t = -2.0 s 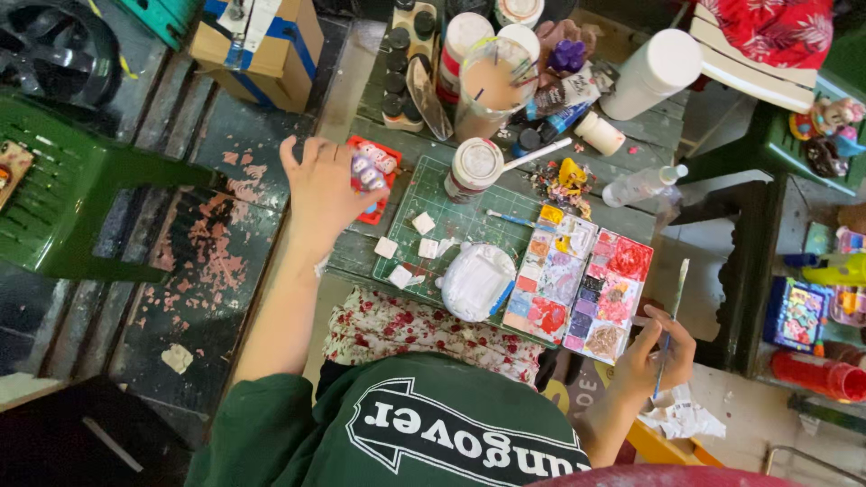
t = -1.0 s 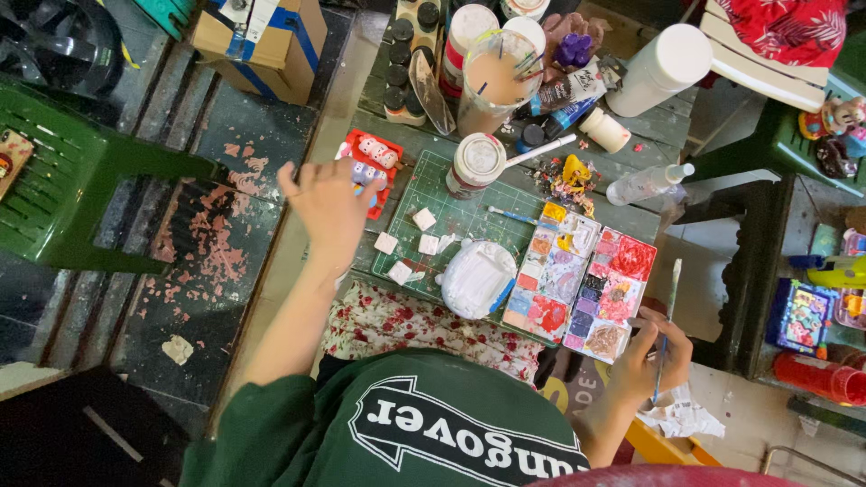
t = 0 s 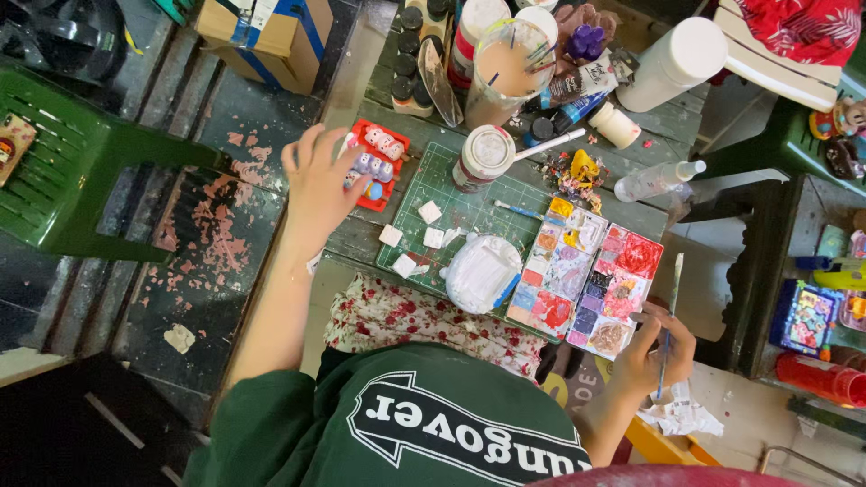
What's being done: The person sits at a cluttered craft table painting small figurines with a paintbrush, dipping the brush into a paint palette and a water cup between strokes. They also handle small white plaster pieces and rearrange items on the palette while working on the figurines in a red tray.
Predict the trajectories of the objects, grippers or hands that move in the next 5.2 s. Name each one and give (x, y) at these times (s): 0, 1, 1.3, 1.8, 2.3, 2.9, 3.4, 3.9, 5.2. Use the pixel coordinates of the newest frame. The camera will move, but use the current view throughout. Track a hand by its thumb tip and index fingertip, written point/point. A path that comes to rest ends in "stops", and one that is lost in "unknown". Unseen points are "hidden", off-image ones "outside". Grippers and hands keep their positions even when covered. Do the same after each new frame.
long blue-handled paintbrush: (668, 326) (670, 332) (646, 326) (652, 330) (650, 347) (641, 329) (638, 329) (620, 349) (507, 312)
left hand: (365, 180)/(359, 157) (365, 176)/(369, 158) (343, 179)/(338, 182) (422, 199)/(429, 175) (440, 184)/(439, 160) (382, 233)/(378, 229) (369, 254)/(363, 255) (350, 251)/(353, 246) (347, 227)/(343, 220)
right hand: (656, 318)/(664, 318) (657, 325)/(664, 325) (635, 313)/(639, 309) (647, 329)/(642, 314) (633, 337)/(635, 337) (626, 319)/(630, 317) (617, 318)/(625, 320) (624, 343)/(608, 329) (505, 302)/(503, 299)

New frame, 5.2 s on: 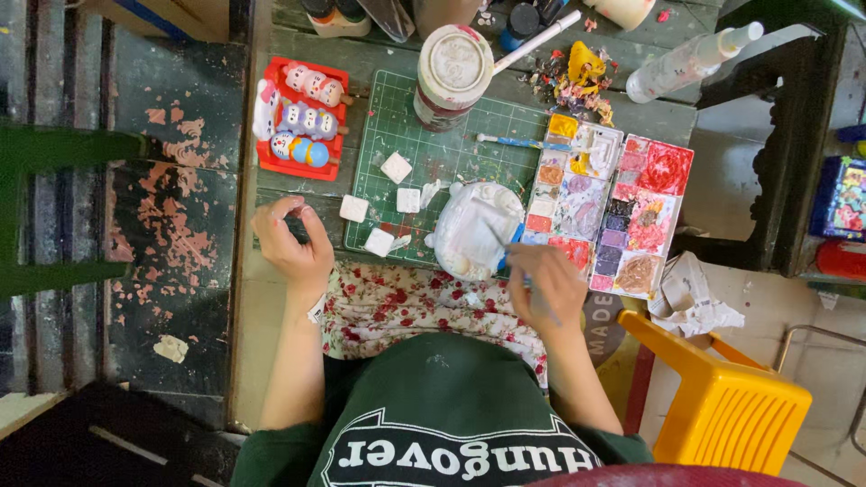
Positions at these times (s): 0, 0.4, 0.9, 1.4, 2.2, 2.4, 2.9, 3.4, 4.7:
long blue-handled paintbrush: (522, 275) (510, 294) (526, 233) (514, 258) (632, 278) (644, 302) (646, 284) (651, 258) (611, 242)
left hand: (306, 207)/(297, 200) (305, 205)/(298, 201) (302, 207)/(297, 202) (300, 207)/(296, 202) (326, 223)/(323, 222) (357, 256)/(357, 257) (359, 236)/(367, 230) (299, 198)/(291, 194) (293, 205)/(286, 198)
right hand: (518, 262)/(516, 260) (507, 281)/(502, 282) (526, 235)/(517, 229) (507, 250)/(502, 247) (628, 282)/(622, 278) (648, 308)/(641, 287) (665, 305)/(664, 299) (674, 271)/(671, 265) (621, 234)/(619, 236)

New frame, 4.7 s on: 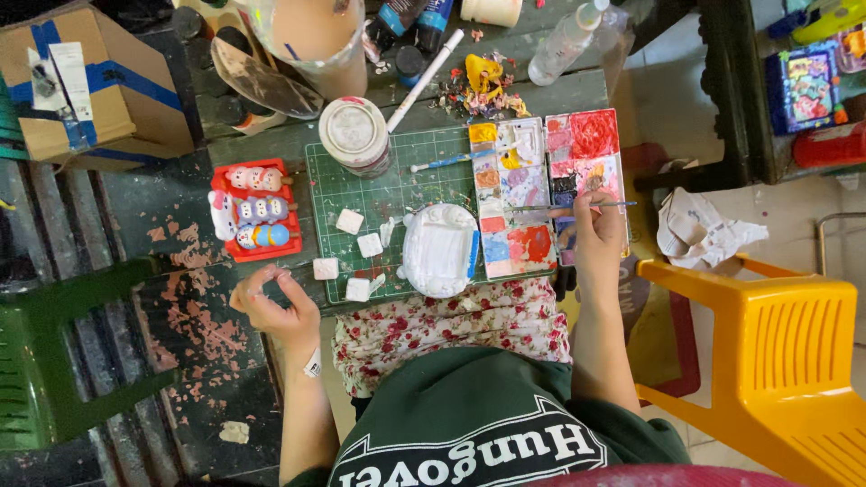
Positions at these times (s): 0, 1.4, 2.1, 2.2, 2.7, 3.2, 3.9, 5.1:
long blue-handled paintbrush: (575, 207) (595, 217) outside hidden hidden hidden hidden hidden
left hand: (280, 274)/(271, 270) (283, 274)/(272, 270) (288, 264)/(278, 259) (284, 265)/(273, 261) (306, 264)/(304, 261) (375, 269)/(361, 254) (481, 244)/(490, 223) (586, 176)/(585, 173)
right hand: (581, 197)/(581, 199) (597, 216)/(599, 212) outside (361, 46)/outside (679, 255)/(680, 248) (623, 191)/(626, 182) (603, 194)/(599, 180) (605, 186)/(617, 183)

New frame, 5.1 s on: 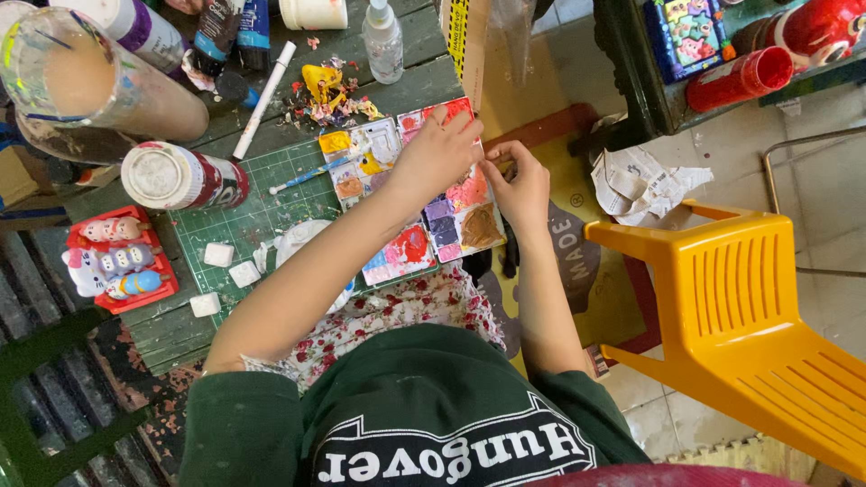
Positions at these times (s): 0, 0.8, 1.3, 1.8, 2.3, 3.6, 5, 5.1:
right hand: (484, 163)/(496, 157) (486, 161)/(494, 154) (484, 161)/(493, 156) (467, 176)/(471, 159) (464, 164)/(471, 160) (462, 181)/(468, 173) (484, 172)/(488, 162) (477, 170)/(479, 160)

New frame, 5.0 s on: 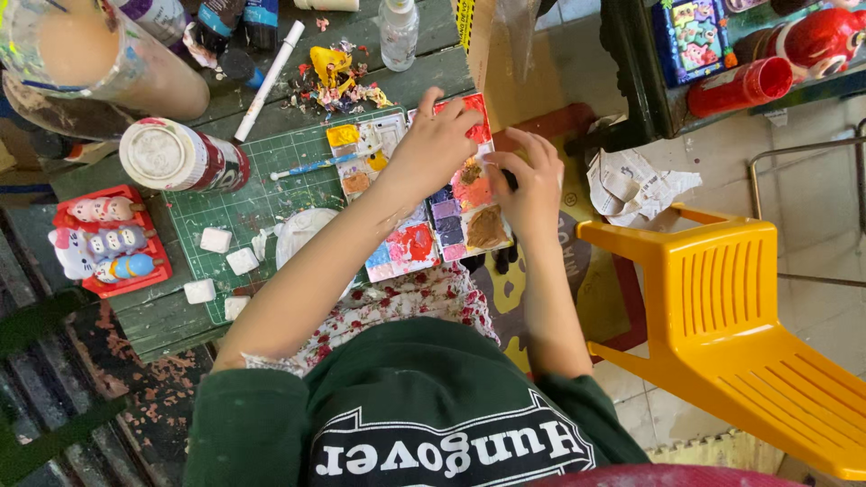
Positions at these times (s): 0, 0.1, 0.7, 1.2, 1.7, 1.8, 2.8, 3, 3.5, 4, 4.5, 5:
left hand: (459, 153)/(464, 156) (459, 154)/(468, 152) (452, 153)/(452, 155) (455, 152)/(457, 154) (475, 153)/(472, 150) (471, 148)/(468, 144) (453, 162)/(448, 166) (451, 165)/(450, 166) (452, 160)/(451, 160) (454, 157)/(453, 159) (447, 151)/(448, 148) (450, 152)/(450, 147)
right hand: (489, 168)/(493, 158) (481, 165)/(484, 156) (469, 156)/(476, 148) (492, 155)/(495, 149) (491, 168)/(496, 155) (490, 168)/(492, 157) (483, 164)/(482, 155) (483, 164)/(482, 156) (462, 184)/(472, 166) (459, 174)/(466, 166) (463, 178)/(467, 164) (473, 180)/(478, 167)

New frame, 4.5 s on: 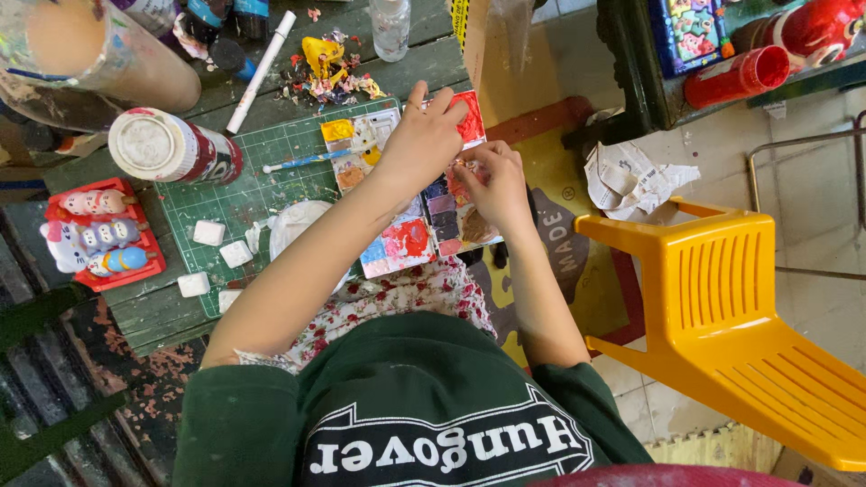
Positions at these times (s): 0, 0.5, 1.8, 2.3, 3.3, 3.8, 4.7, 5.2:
left hand: (442, 144)/(442, 142) (444, 145)/(445, 140) (446, 147)/(445, 148) (457, 176)/(459, 174) (456, 172)/(452, 169) (449, 166)/(448, 163) stops
right hand: (458, 171)/(462, 158) (468, 173)/(472, 160) (483, 190)/(483, 180) (494, 207)/(492, 187) (477, 189)/(473, 181) (497, 200)/(483, 193) (480, 206)/(479, 197) (471, 197)/(473, 187)

